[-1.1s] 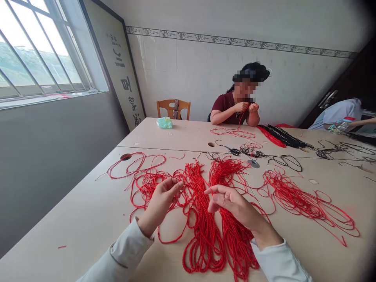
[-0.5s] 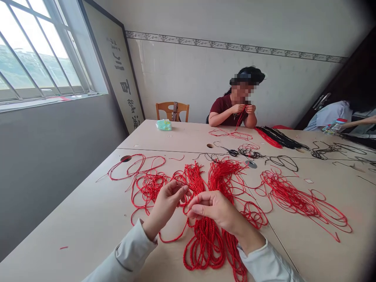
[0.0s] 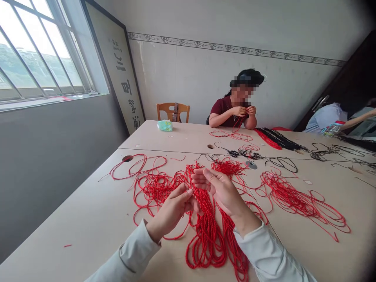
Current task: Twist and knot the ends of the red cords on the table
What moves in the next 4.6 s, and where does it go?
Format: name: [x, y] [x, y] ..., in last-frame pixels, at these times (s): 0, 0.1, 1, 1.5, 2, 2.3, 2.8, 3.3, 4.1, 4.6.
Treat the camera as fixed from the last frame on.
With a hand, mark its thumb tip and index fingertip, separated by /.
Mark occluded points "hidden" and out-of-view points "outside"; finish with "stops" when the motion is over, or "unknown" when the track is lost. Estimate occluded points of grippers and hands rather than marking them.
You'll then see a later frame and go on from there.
right hand: [204, 171]/[196, 173] [208, 173]/[200, 175] [203, 183]/[204, 191] [195, 195]/[198, 201] [195, 194]/[199, 200] [197, 191]/[200, 196] [197, 189]/[198, 192] [191, 207]/[189, 211] [193, 193]/[193, 193] [198, 192]/[199, 195]

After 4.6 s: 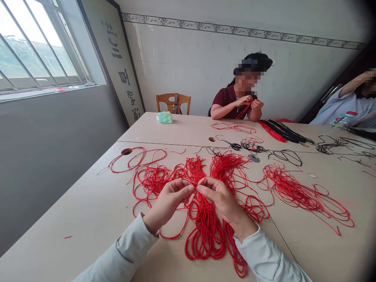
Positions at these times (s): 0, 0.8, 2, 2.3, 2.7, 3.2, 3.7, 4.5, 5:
red cord: [188, 207] [186, 206] [187, 206] [188, 207] [188, 208] [189, 209] [188, 210] [187, 213] [185, 215]
left hand: [194, 186]/[194, 190] [196, 187]/[193, 189] [197, 188]/[194, 190] [197, 191]/[192, 198] [196, 199]/[197, 195] [199, 195]/[199, 204] [199, 189]/[192, 200] [198, 190]/[192, 198] [197, 193]/[199, 193]
right hand: [198, 187]/[198, 189] [198, 182]/[199, 182] [198, 183]/[197, 181] [209, 174]/[209, 172] [205, 177]/[204, 176] [206, 177]/[205, 176] [200, 181]/[199, 180] [202, 180]/[203, 181] [206, 178]/[208, 179]

